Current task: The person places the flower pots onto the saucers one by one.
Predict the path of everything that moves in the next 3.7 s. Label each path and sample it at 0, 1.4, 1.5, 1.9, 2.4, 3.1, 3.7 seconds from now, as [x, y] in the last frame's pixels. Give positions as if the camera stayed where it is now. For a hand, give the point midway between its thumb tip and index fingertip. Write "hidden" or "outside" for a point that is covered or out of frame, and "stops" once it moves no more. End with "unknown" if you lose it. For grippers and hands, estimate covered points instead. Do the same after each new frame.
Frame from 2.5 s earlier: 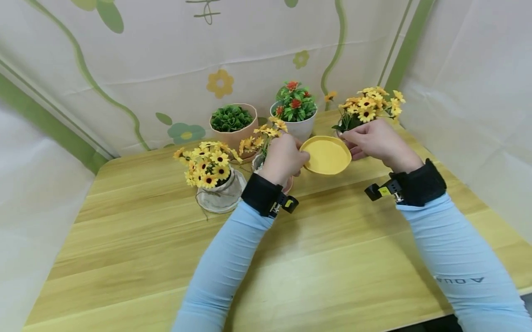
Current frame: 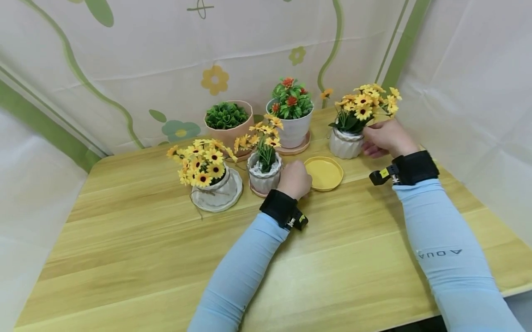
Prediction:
white ribbed pot of yellow daisies: [350, 131] [350, 126] [350, 126] [339, 132] [325, 148] [322, 157] hidden
right hand: [364, 131] [365, 128] [365, 128] [356, 137] [346, 150] [341, 159] unknown

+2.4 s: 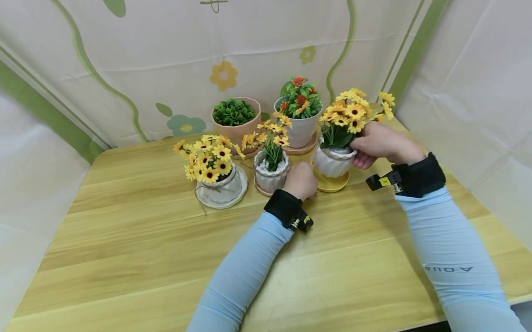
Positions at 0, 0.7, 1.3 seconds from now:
right hand: [355, 151] [349, 161] unknown

